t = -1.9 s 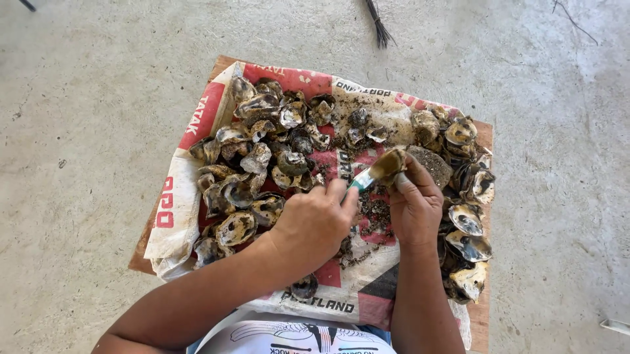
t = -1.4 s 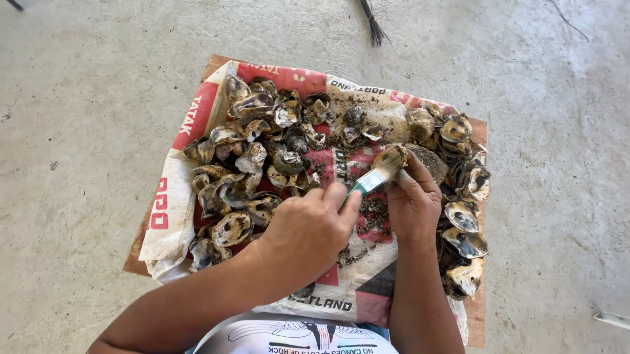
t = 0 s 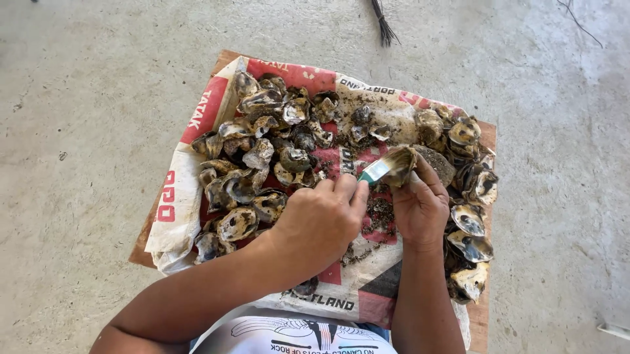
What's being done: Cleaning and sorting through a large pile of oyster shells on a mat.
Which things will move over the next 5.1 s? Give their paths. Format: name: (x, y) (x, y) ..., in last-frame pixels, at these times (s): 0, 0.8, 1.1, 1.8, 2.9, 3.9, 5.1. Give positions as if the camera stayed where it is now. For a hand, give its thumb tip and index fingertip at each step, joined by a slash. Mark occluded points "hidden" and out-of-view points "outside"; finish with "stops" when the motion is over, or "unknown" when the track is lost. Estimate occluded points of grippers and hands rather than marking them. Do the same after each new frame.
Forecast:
green-handled paintbrush: (367, 177) (351, 191) (370, 179) (371, 171) (372, 197) (352, 192) (352, 184)
left hand: (344, 213)/(358, 181) (327, 222)/(328, 208) (346, 210)/(351, 189) (355, 200)/(359, 174) (352, 222)/(360, 201) (335, 217)/(337, 205) (338, 216)/(341, 192)

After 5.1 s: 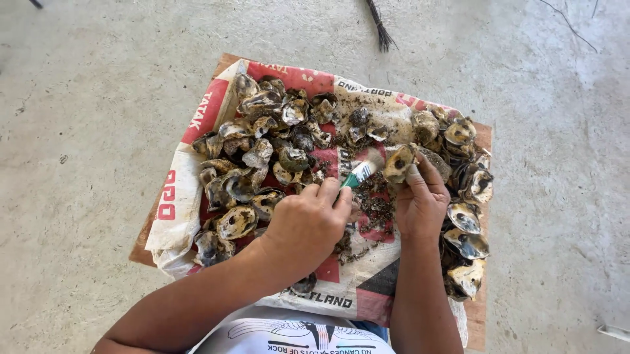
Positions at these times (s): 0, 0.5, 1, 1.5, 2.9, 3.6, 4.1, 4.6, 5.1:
green-handled paintbrush: (352, 181) (370, 195) (359, 190) (351, 205) (369, 185) (358, 188) (357, 200) (357, 208) (331, 281)
left hand: (339, 212)/(342, 188) (364, 215)/(367, 187) (367, 204)/(365, 191) (361, 214)/(356, 203) (380, 198)/(381, 184) (371, 200)/(368, 184) (368, 212)/(366, 200) (367, 220)/(363, 205) (342, 295)/(342, 283)
right hand: (413, 170)/(416, 154) (405, 178)/(409, 161) (406, 178)/(405, 160) (411, 178)/(413, 161) (419, 179)/(419, 160) (412, 181)/(414, 164) (414, 181)/(417, 164) stops

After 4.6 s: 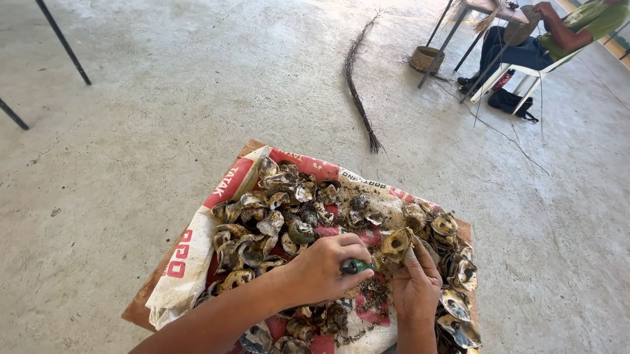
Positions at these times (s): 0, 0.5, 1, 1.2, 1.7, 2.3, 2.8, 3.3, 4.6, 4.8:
green-handled paintbrush: (361, 265) (342, 327) (384, 276) (367, 252) (362, 256) (360, 261) (359, 262) (357, 256) (360, 281) (361, 280)
yellowish-brown oyster shell: (396, 245) (393, 245) (409, 241) (400, 244) (395, 246) (390, 249) (392, 247) (390, 243) stops
left hand: (370, 277)/(367, 264) (352, 341)/(352, 329) (394, 292)/(395, 279) (375, 265)/(373, 253) (370, 268)/(366, 255) (371, 269)/(364, 261) (371, 273)/(366, 260) (370, 265)/(364, 253) (356, 279)/(373, 264) (372, 283)/(379, 272)
right hand: (412, 252)/(414, 235) (409, 253)/(410, 236) (426, 256)/(426, 239) (415, 253)/(414, 238) (408, 256)/(407, 239) (405, 257)/(405, 239) (407, 254)/(408, 237) (403, 253)/(403, 235) (407, 247)/(403, 232) (410, 247)/(409, 232)

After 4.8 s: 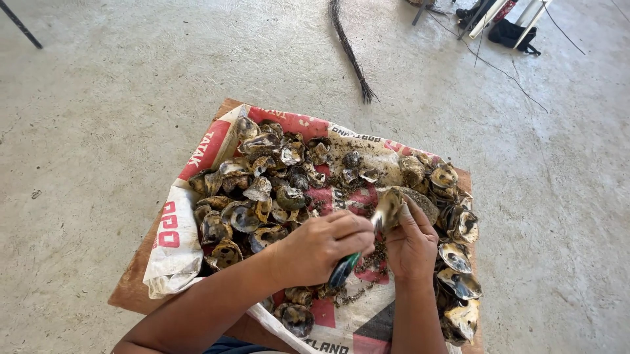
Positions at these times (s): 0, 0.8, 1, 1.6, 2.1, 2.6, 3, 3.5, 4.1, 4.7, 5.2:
green-handled paintbrush: (356, 252) (343, 214) (356, 227) (362, 242) (354, 241) (359, 251) (356, 247) (355, 248) (352, 240) (354, 239) (361, 251)
yellowish-brown oyster shell: (390, 207) (390, 210) (391, 207) (400, 207) (397, 215) (408, 215) (401, 222) (398, 227) (393, 222) stops
left hand: (368, 254)/(374, 243) (356, 222)/(350, 206) (367, 235)/(363, 218) (372, 250)/(371, 234) (364, 247)/(363, 235) (373, 260)/(374, 245) (372, 255)/(371, 242) (373, 254)/(370, 241) (370, 247)/(367, 233) (367, 247)/(363, 225) (376, 257)/(372, 242)
right hand: (407, 211)/(405, 196) (407, 212)/(402, 196) (421, 207)/(397, 194) (416, 208)/(407, 192) (426, 208)/(402, 195) (431, 208)/(411, 197) (422, 214)/(405, 202) (418, 218)/(399, 212) (412, 213)/(409, 205) (406, 212)/(401, 202) (411, 212)/(406, 202)

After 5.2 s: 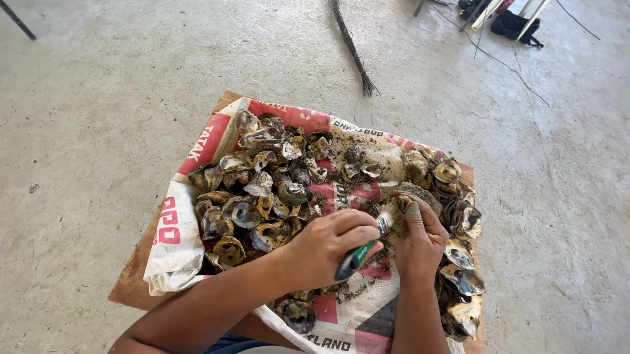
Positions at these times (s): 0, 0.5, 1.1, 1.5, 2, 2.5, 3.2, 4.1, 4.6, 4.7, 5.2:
green-handled paintbrush: (365, 245) (360, 232) (359, 232) (356, 225) (355, 225) (360, 223) (349, 214) (363, 237) (355, 239) (360, 241) (478, 249)
yellowish-brown oyster shell: (397, 215) (392, 210) (393, 209) (392, 209) (395, 210) (404, 214) (405, 216) (404, 216) (406, 207) (402, 201) (400, 195)
left hand: (381, 251)/(376, 236) (373, 236)/(374, 222) (374, 238)/(372, 224) (369, 234)/(370, 217) (368, 231)/(370, 214) (367, 231)/(364, 218) (361, 215)/(356, 203) (371, 244)/(368, 236) (364, 242)/(360, 231) (371, 250)/(369, 237) (482, 269)/(497, 246)
right hand: (415, 206)/(410, 196) (408, 206)/(404, 191) (406, 208)/(405, 193) (407, 208)/(406, 194) (413, 209)/(411, 198) (430, 207)/(415, 197) (429, 206)/(414, 198) (425, 208)/(414, 201) (433, 205)/(422, 200) (428, 205)/(418, 201) (453, 223)/(470, 232)

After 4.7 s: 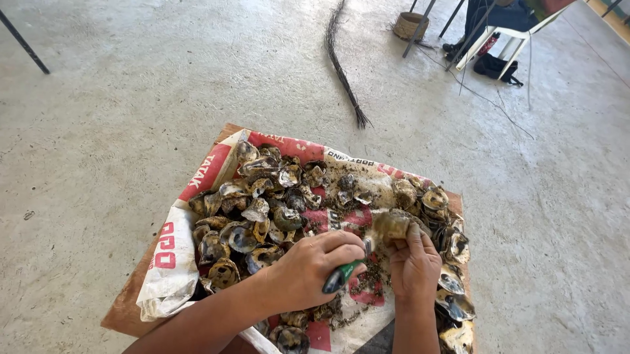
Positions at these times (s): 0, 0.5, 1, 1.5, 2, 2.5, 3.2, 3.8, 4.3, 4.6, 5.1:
green-handled paintbrush: (352, 265) (464, 272) (366, 265) (361, 292) (370, 320) (377, 343) (371, 256) (364, 241) (371, 239) (372, 241) (361, 224)
yellowish-brown oyster shell: (394, 226) (390, 220) (386, 232) (382, 232) (381, 234) (383, 235) (393, 232) (395, 228) stops
left hand: (363, 274)/(360, 260) (469, 292)/(481, 268) (379, 275)/(378, 261) (379, 303)/(377, 291) unknown
right hand: (419, 230)/(410, 226) (440, 246)/(456, 255) (409, 239)/(401, 235) (408, 239)/(399, 233) (405, 239)/(397, 234) (408, 239)/(399, 235) (421, 231)/(409, 223) (418, 231)/(410, 222) (418, 236)/(415, 219) (419, 235)/(417, 221) (412, 236)/(419, 217)

